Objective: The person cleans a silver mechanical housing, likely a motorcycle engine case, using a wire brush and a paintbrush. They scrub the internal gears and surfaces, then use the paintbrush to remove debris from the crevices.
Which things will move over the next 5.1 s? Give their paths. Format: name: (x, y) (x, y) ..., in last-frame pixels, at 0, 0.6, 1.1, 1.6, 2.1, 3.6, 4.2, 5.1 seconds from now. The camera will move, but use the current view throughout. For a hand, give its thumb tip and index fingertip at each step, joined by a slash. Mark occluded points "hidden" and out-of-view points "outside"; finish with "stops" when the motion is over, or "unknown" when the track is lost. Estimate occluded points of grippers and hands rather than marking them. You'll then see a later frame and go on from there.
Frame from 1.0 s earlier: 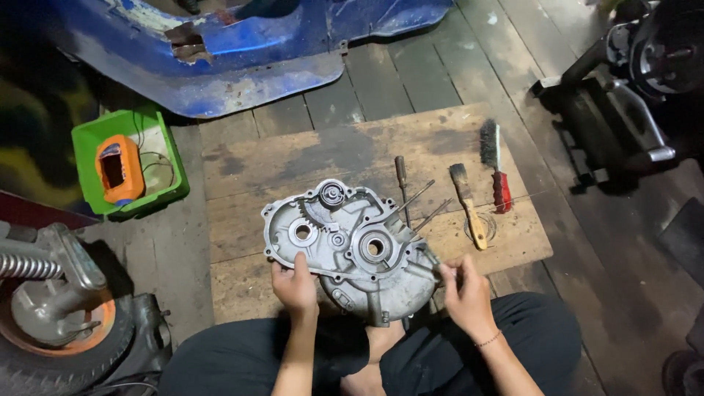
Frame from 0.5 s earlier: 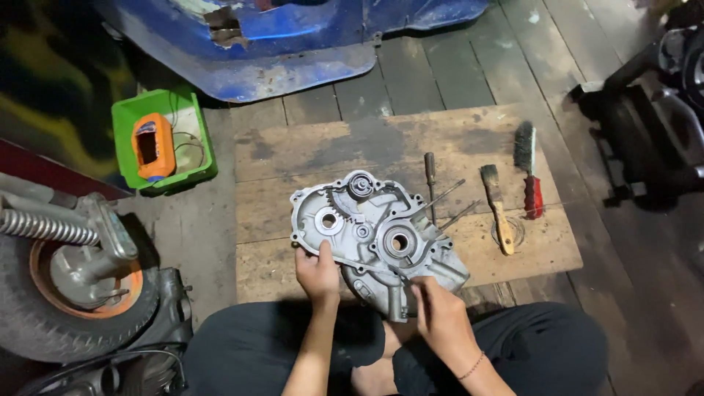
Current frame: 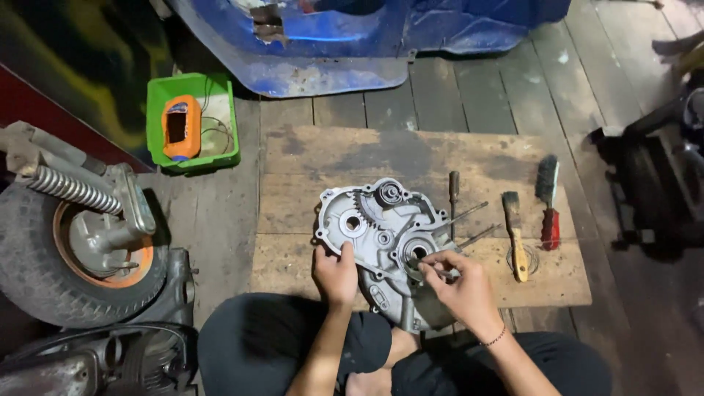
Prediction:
thin metal scraper: (431, 268) (417, 259) (415, 259) (417, 256) (418, 267) (417, 259) (417, 259) (412, 258)

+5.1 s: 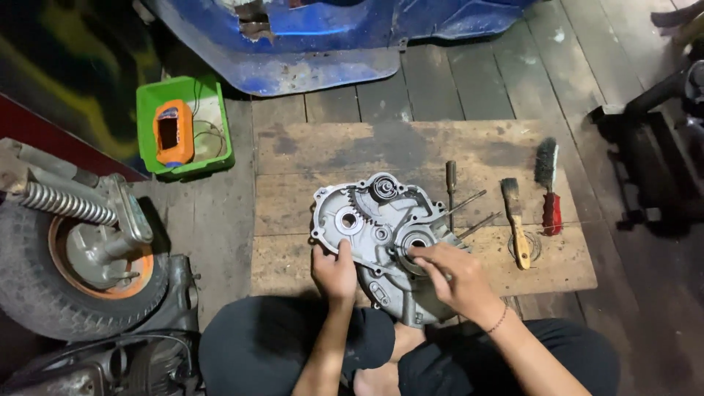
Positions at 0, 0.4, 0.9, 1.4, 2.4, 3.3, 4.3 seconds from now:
thin metal scraper: (408, 254) (411, 243) (410, 226) (423, 204) (433, 213) (466, 216) (461, 218)
right hand: (418, 261)/(409, 261) (417, 248)/(413, 250) (414, 229)/(414, 237) (422, 207)/(425, 218) (441, 210)/(434, 218) (473, 211)/(463, 215) (466, 218)/(456, 216)

